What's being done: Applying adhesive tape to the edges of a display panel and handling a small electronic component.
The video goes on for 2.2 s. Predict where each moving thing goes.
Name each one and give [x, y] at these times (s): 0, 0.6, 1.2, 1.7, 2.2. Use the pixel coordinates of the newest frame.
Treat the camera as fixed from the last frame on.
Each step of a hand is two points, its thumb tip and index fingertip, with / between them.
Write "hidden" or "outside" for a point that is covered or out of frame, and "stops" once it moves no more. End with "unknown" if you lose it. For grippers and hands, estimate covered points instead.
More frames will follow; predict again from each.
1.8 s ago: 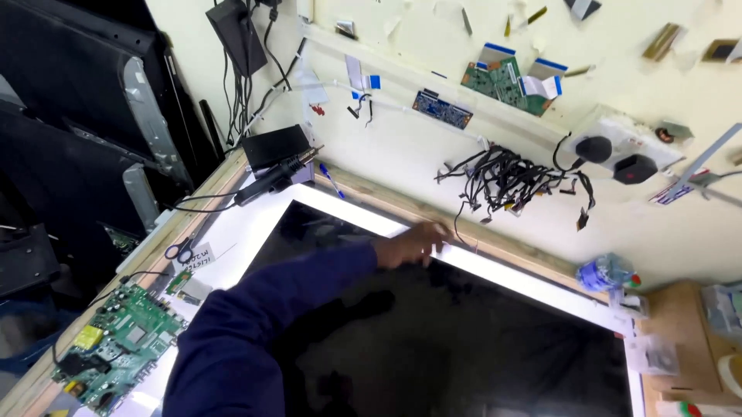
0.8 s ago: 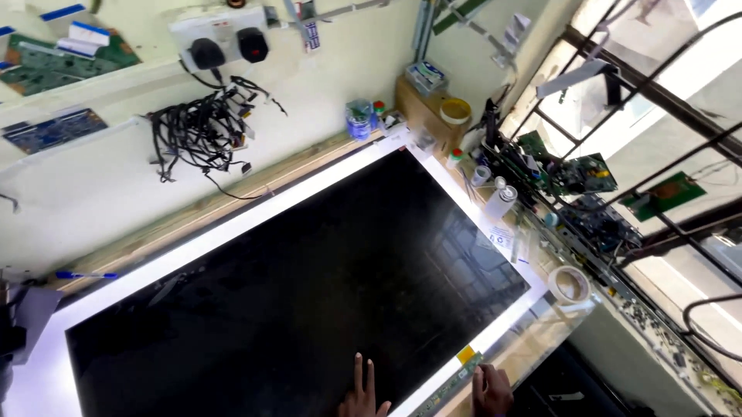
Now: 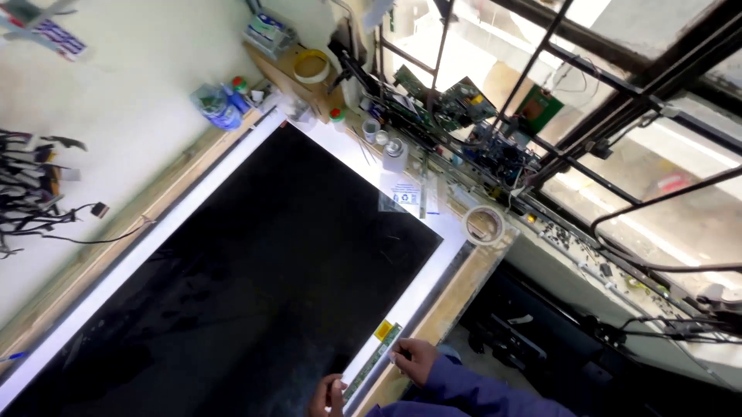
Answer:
roll of masking tape: [483, 225] [483, 225] [480, 226] [478, 227] [477, 239]
left hand: [339, 383]/[345, 383] [389, 378]/[393, 390] [388, 373]/[391, 389] stops
right hand: [393, 353]/[400, 362] [459, 255]/[456, 254] [471, 243]/[482, 219] [464, 242]/[483, 212] [462, 255]/[468, 227]

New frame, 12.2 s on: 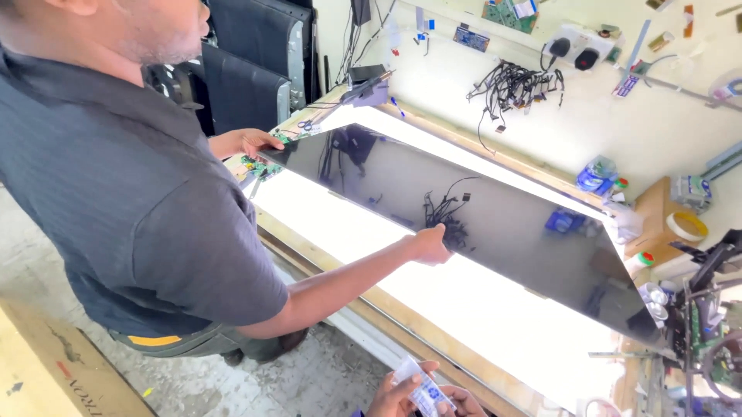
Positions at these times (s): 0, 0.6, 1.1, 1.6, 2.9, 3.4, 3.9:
clear zip bag with blue print: [423, 392] [402, 399] [413, 410] [409, 410] [419, 407] [450, 349] [465, 308]
left hand: [415, 371]/[432, 364] [386, 347]/[394, 368] [396, 343]/[392, 373] [397, 344]/[391, 374] [407, 346]/[398, 375] [432, 300]/[425, 324] [453, 279]/[456, 289]
right hand: [437, 404]/[434, 391] [410, 406]/[416, 401] [413, 412]/[417, 401] [414, 411]/[415, 402] [412, 409]/outside [448, 348]/[449, 365] [479, 317]/[477, 336]

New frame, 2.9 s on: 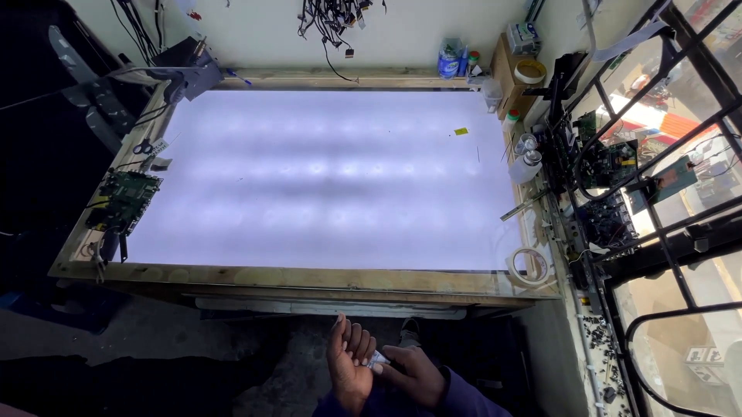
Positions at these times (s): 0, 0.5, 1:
clear zip bag with blue print: [377, 360] [381, 294] [382, 249]
left hand: [342, 316]/[346, 346] [347, 260]/[351, 286] [360, 229]/[366, 236]
right hand: [371, 366]/[389, 376] [377, 296]/[388, 307] [396, 250]/[403, 266]

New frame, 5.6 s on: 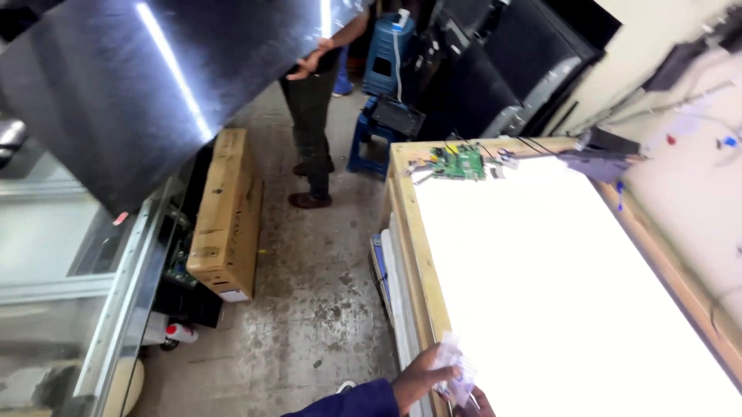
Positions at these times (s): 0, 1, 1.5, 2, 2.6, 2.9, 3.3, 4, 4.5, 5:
clear zip bag with blue print: [454, 371] [483, 341] [498, 369] outside [505, 411] outside outside outside [465, 400] [429, 362]
left hand: [459, 366]/[460, 349] [496, 353]/[491, 334] [501, 363]/[506, 358] [511, 414]/[514, 409] [496, 409]/[497, 379] [496, 414]/[499, 391] [497, 413]/[498, 393] [478, 415]/[472, 408] [464, 396]/[463, 374] [433, 354]/[429, 337]
right hand: [458, 399]/[461, 385] outside outside outside outside outside [583, 415]/[578, 410] [495, 376]/[485, 372] [530, 329]/[528, 322] [570, 313]/[572, 311]

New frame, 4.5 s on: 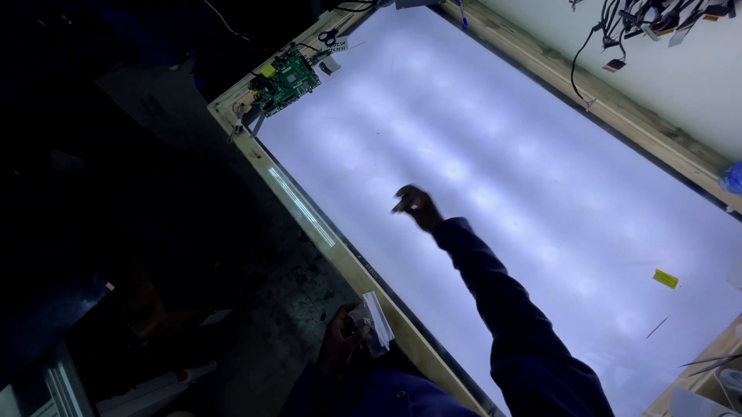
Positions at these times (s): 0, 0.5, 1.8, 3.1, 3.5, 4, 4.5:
clear zip bag with blue print: [373, 322] [304, 324] [282, 202] [373, 284] [472, 310] [458, 286] [462, 278]
left hand: [365, 324]/[362, 302] [300, 322]/[301, 301] [286, 203]/[292, 190] unknown
right hand: [407, 218]/[404, 213] [437, 178]/[439, 173] [387, 147]/[395, 137] [377, 314]/[371, 281] [485, 313]/[476, 314] [591, 278]/[596, 282] [648, 267]/[670, 280]

